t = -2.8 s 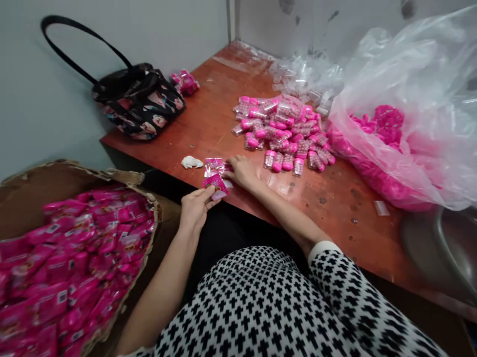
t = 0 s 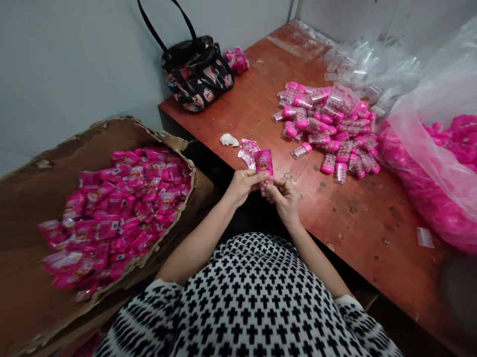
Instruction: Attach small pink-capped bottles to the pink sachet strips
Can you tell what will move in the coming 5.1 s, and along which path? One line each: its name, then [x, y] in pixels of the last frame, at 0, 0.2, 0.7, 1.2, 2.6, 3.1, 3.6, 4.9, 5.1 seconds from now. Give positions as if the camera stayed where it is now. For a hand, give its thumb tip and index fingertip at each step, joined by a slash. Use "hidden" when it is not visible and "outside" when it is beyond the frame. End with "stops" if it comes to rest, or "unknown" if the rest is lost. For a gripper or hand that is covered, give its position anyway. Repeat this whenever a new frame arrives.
pink printed sachet sleeve: hidden hidden hidden hidden [259, 161] [262, 173] [252, 167] [263, 164] [264, 164]
small pink-capped bottle: [301, 151] [301, 151] [301, 151] [301, 151] [301, 151] [303, 149] [295, 153] [269, 185] [269, 185]
left hand: [270, 175]/[268, 179] [271, 175]/[268, 180] [270, 175]/[266, 180] [268, 180]/[267, 184] [263, 172]/[265, 166] [264, 176]/[260, 179] [252, 168]/[251, 171] [267, 171]/[264, 178] [270, 173]/[265, 180]
right hand: [269, 185]/[271, 182] [270, 184]/[272, 183] [268, 188]/[272, 186] [267, 193]/[271, 185] [268, 165]/[274, 158] [288, 150]/[296, 154] [288, 159]/[292, 159] [265, 188]/[268, 189] [266, 188]/[269, 188]

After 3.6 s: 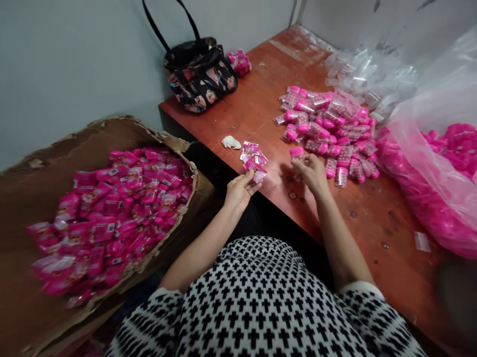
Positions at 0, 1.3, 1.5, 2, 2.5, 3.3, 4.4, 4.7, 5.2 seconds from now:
pink printed sachet sleeve: [255, 171] [267, 168] [267, 168] [270, 174] [256, 175] hidden hidden hidden hidden
small pink-capped bottle: [297, 157] [272, 190] [273, 190] [274, 192] [261, 184] hidden hidden hidden hidden
pink printed sachet sleeve: hidden hidden hidden hidden hidden [256, 158] [241, 163] [246, 161] [250, 163]
left hand: [255, 171]/[254, 175] [271, 175]/[267, 182] [274, 177]/[269, 184] [275, 183]/[273, 191] [264, 185]/[262, 189] [256, 166]/[259, 165] [242, 162]/[241, 167] [246, 160]/[241, 168] [248, 165]/[246, 168]
right hand: [291, 163]/[295, 163] [269, 192]/[271, 193] [270, 192]/[272, 192] [270, 190]/[272, 192] [264, 187]/[268, 186] [272, 178]/[273, 180] [255, 152]/[262, 146] [253, 154]/[257, 149] [253, 159]/[254, 154]

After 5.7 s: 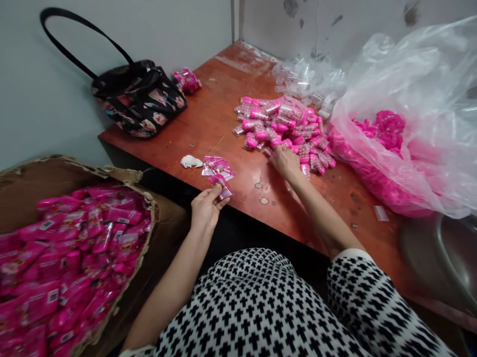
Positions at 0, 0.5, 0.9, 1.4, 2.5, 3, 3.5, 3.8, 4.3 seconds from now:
small pink-capped bottle: [269, 153] [270, 171] [238, 194] [230, 201] [230, 200] [232, 202] [232, 203] [228, 202] [225, 202]
left hand: [220, 184]/[218, 188] [215, 183]/[213, 187] [208, 183]/[209, 186] [219, 183]/[220, 188] [230, 190]/[230, 196] [233, 195]/[233, 199] [231, 196]/[233, 202] [224, 194]/[230, 198] [225, 198]/[230, 202]
right hand: [273, 156]/[275, 151] [266, 169]/[279, 165] [237, 197]/[237, 191] [229, 205]/[233, 193] [229, 206]/[239, 188] [231, 206]/[241, 188] [232, 208]/[243, 190] [231, 210]/[238, 199] [232, 208]/[236, 200]

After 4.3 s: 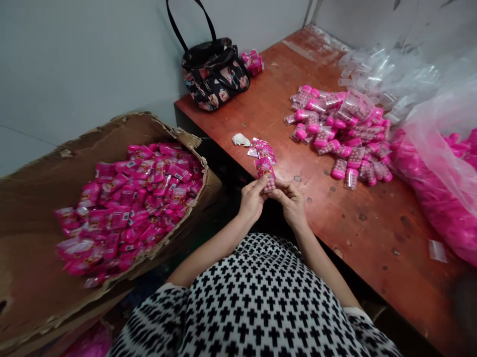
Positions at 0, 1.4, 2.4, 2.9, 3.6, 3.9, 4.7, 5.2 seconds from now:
pink printed sachet sleeve: hidden [269, 158] [272, 158] [272, 161] [257, 163] [263, 165] [270, 168] [275, 164]
small pink-capped bottle: [339, 169] [339, 169] [339, 169] [339, 169] [339, 169] [349, 153] [295, 182] [281, 185]
left hand: [270, 178]/[271, 183] [265, 155]/[263, 145] [272, 163]/[274, 159] [268, 157]/[266, 164] [258, 161]/[258, 164] [262, 167]/[263, 167] [267, 162]/[267, 166] [276, 164]/[274, 171]
right hand: [273, 190]/[276, 183] [281, 153]/[283, 150] [283, 158]/[284, 156] [276, 153]/[282, 147] [275, 159]/[275, 152] [334, 164]/[326, 157] [298, 185]/[303, 181] [281, 187]/[286, 184]

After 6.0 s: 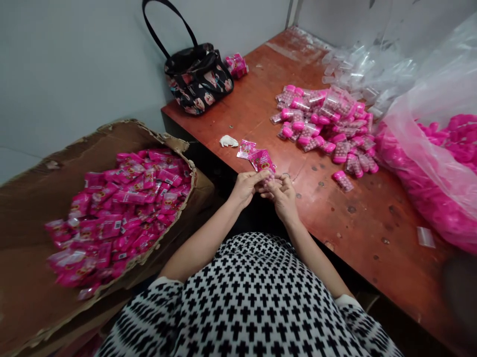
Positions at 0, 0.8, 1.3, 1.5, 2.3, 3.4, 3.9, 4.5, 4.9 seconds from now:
pink printed sachet sleeve: hidden [262, 164] [260, 160] [266, 166] [263, 173] [266, 168] [267, 167] [264, 169] [265, 171]
small pink-capped bottle: [343, 180] [343, 180] [343, 180] [343, 180] [338, 178] [271, 189] [271, 188] [268, 189] [267, 189]
left hand: [269, 172]/[267, 179] [257, 167]/[254, 156] [264, 170]/[263, 161] [262, 167]/[260, 164] [264, 169]/[261, 174] [272, 174]/[268, 180] [273, 176]/[271, 182] [269, 179]/[268, 185] [270, 182]/[268, 188]
right hand: [269, 183]/[274, 178] [279, 175]/[281, 178] [270, 160]/[275, 156] [269, 162]/[275, 156] [330, 183]/[336, 186] [270, 189]/[279, 183] [269, 190]/[279, 177] [266, 191]/[276, 176] [265, 193]/[275, 177]

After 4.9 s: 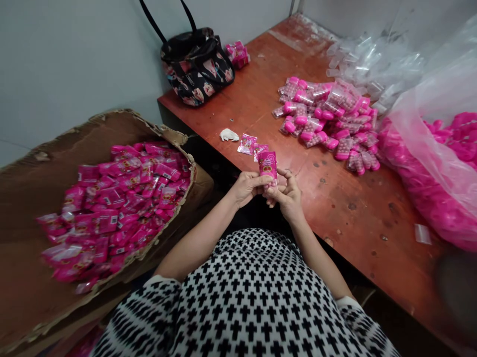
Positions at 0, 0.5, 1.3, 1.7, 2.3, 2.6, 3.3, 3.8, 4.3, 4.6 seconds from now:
pink printed sachet sleeve: [268, 167] [263, 167] [253, 168] hidden hidden hidden hidden hidden hidden hidden
small pink-capped bottle: [270, 185] [266, 181] [256, 179] hidden hidden hidden hidden hidden hidden hidden
pink printed sachet sleeve: hidden hidden hidden [266, 160] [266, 160] [267, 158] [268, 163] [270, 167] [263, 166] [256, 164]
small pink-capped bottle: hidden hidden hidden hidden hidden hidden hidden [350, 166] [325, 173] [322, 174]
left hand: [273, 178]/[271, 184] [267, 172]/[269, 181] [254, 177]/[256, 181] [220, 141]/[213, 133] [254, 152]/[252, 140] [267, 165]/[270, 161] [271, 166]/[267, 168] [269, 167]/[267, 168] [261, 166]/[261, 166] [255, 161]/[256, 162]
right hand: [268, 189]/[277, 173] [267, 187]/[277, 173] [260, 183]/[267, 172] [266, 184]/[267, 182] [287, 182]/[288, 182] [287, 173]/[287, 174] [280, 162]/[281, 159] [346, 168]/[349, 156] [341, 167]/[343, 171] [330, 168]/[337, 170]

